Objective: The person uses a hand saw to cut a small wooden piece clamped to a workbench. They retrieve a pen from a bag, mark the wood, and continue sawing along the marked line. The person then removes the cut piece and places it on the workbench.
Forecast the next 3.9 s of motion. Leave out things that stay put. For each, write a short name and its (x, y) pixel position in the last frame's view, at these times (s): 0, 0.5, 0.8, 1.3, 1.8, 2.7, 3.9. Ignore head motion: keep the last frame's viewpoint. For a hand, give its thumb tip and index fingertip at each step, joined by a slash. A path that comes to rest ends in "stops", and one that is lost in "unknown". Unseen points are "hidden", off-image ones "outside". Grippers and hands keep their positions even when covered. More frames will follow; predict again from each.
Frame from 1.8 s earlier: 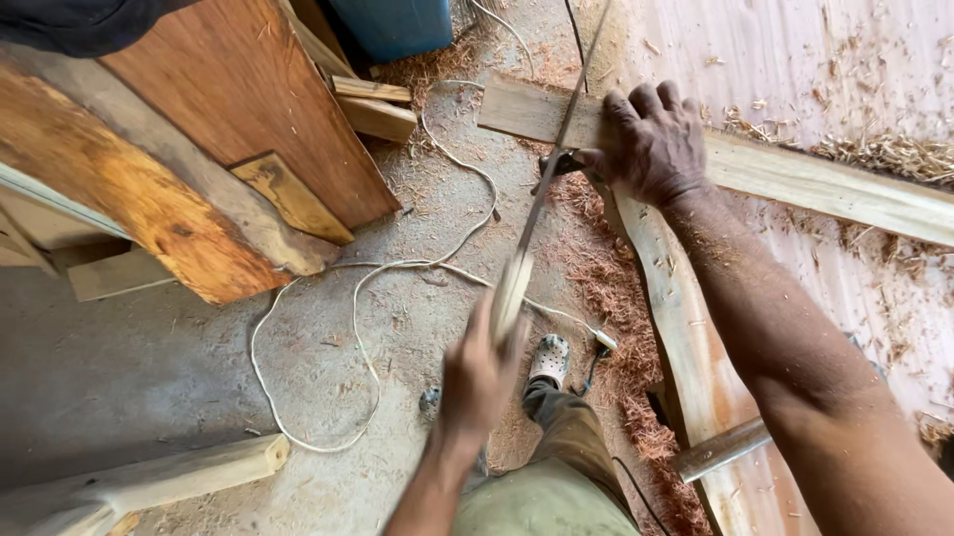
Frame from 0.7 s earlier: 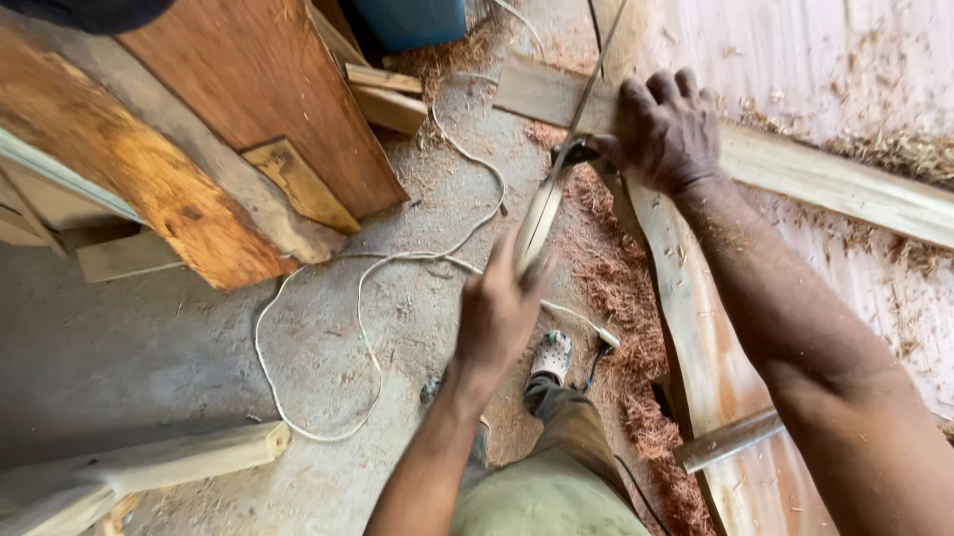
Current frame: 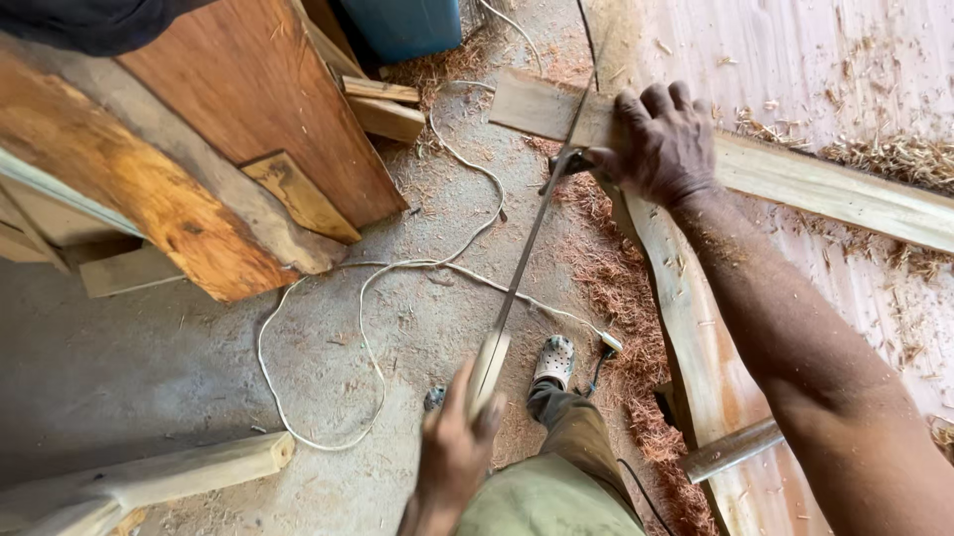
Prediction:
hand saw with cream handle: (529, 238) (552, 183) (578, 132) (539, 221) (520, 264) (580, 119) (567, 162)
left hand: (495, 382)/(475, 340) (522, 325)/(497, 287) (548, 270)/(519, 234) (513, 345)/(491, 302) (493, 391)/(472, 344) (549, 259)/(524, 225) (527, 318)/(504, 280)

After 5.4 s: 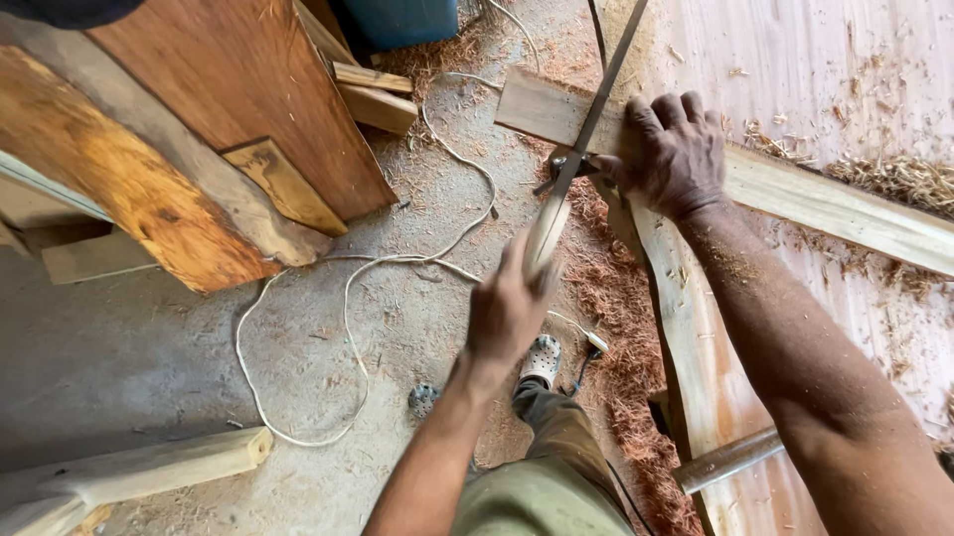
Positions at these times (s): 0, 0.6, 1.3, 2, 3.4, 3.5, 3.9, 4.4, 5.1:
hand saw with cream handle: (587, 130) (598, 107) (580, 155) (527, 244) (601, 89) (590, 117) (583, 134) (586, 140) (522, 270)
left hand: (550, 280)/(521, 241) (561, 259)/(532, 216) (545, 317)/(514, 267) (491, 384)/(471, 337) (554, 266)/(530, 219) (541, 291)/(520, 246) (533, 294)/(511, 249) (569, 263)/(536, 215) (475, 415)/(450, 364)
right hand: (597, 160)/(636, 106) (606, 156)/(638, 106) (605, 157)/(648, 112) (586, 162)/(623, 103) (602, 164)/(643, 105) (600, 163)/(643, 103) (601, 163)/(642, 103) (560, 130)/(582, 37) (545, 148)/(540, 74)

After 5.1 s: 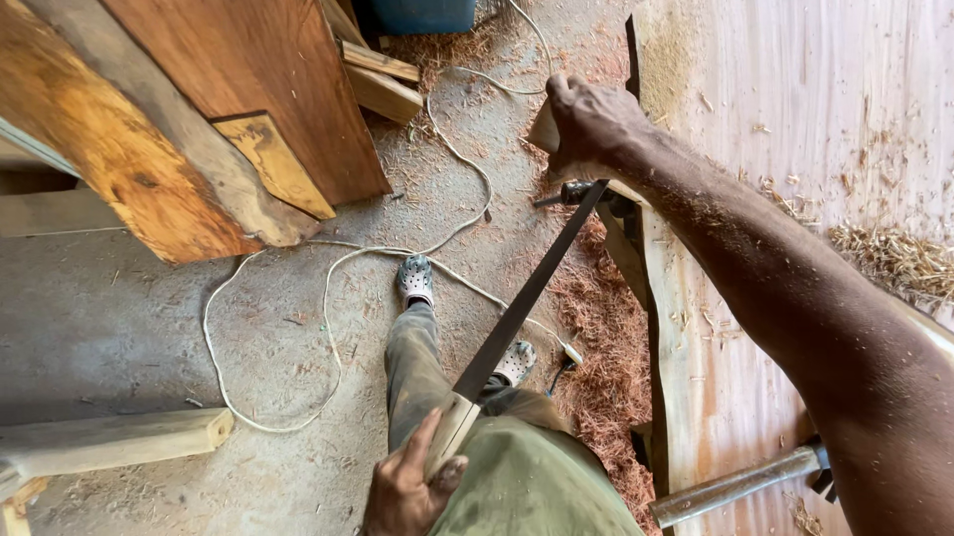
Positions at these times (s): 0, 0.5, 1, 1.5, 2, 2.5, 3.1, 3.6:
hand saw with cream handle: (529, 295) (539, 268) (565, 235) (570, 207) (512, 140) (819, 22) (861, 23) (798, 69)
small wooden block: (563, 134) (568, 130) (573, 135) (600, 69) (751, 82) (918, 245) outside outside
left hand: (468, 436)/(448, 381) (471, 409)/(467, 352) (468, 382)/(460, 331) (496, 316)/(493, 278) (420, 269)/(410, 226) (667, 123)/(672, 62) (729, 106)/(757, 61) (681, 138)/(703, 97)
right hand: (561, 172)/(566, 96) (565, 164)/(572, 94) (569, 160)/(579, 109) (568, 92)/(591, 26) (792, 30)/(760, 43) (948, 245)/(946, 242) outside outside

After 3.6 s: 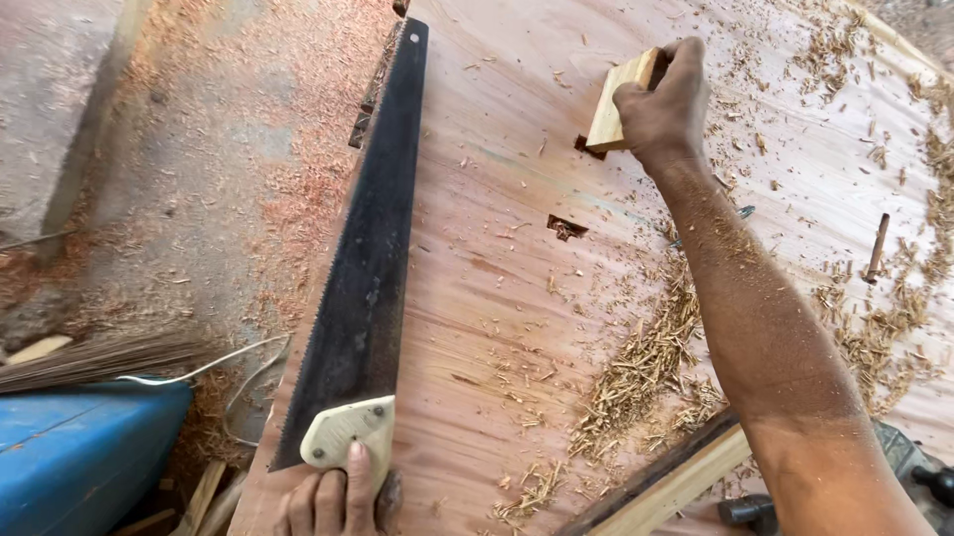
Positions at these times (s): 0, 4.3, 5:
hand saw with cream handle: (368, 283) hidden (320, 278)
right hand: (637, 85)/(662, 59) (606, 145)/(617, 130) (609, 210)/(608, 207)

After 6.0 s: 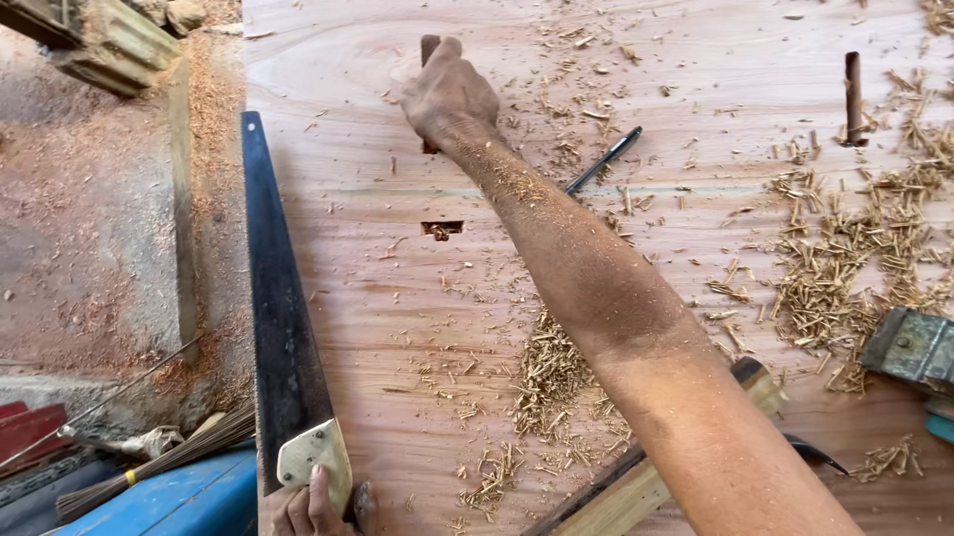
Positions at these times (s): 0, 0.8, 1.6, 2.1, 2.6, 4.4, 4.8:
small wooden block: (431, 74) (449, 91) (432, 407) (497, 475) (498, 369) hidden hidden
left hand: (364, 483)/(317, 469) (374, 480)/(328, 461) (379, 459)/(335, 436) (394, 454)/(353, 423) (389, 466)/(346, 433) (394, 490)/(356, 468) (397, 491)/(361, 467)
right hand: (416, 88)/(449, 60) (443, 111)/(465, 80) (464, 385)/(469, 332) (515, 446)/(536, 387) (515, 341)/(530, 311) unknown

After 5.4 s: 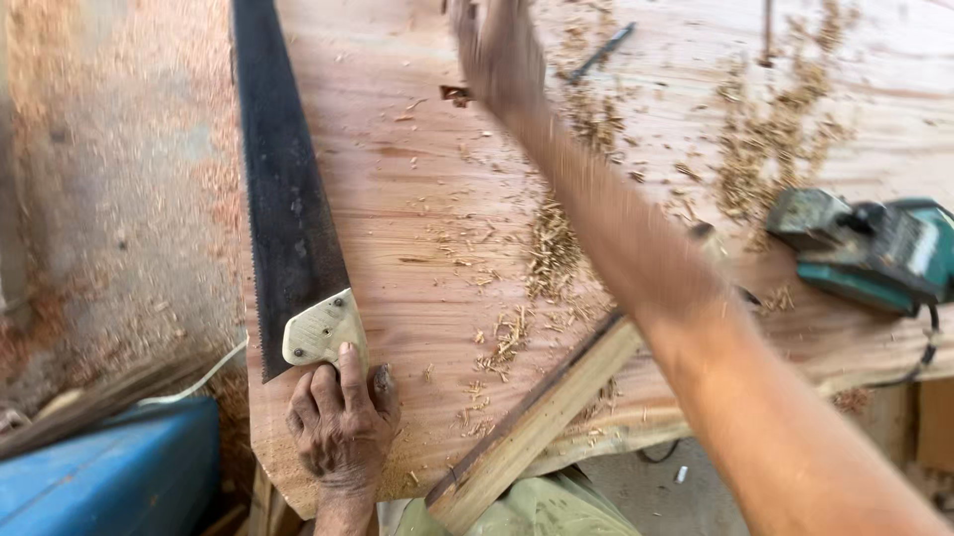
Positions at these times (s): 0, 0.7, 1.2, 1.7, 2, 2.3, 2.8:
long pale wooden board: (559, 395) (559, 395) (596, 336) (572, 352) (596, 342) (596, 350) (620, 350)
teal electric planer: (872, 253) (872, 253) (892, 255) (893, 249) (920, 253) (945, 270) (945, 270)
left hand: (381, 369)/(343, 344) (374, 372)/(326, 339) (520, 392)/(482, 351) (516, 390)/(464, 351) (535, 380)/(486, 338) (540, 394)/(490, 361) (554, 405)/(501, 366)

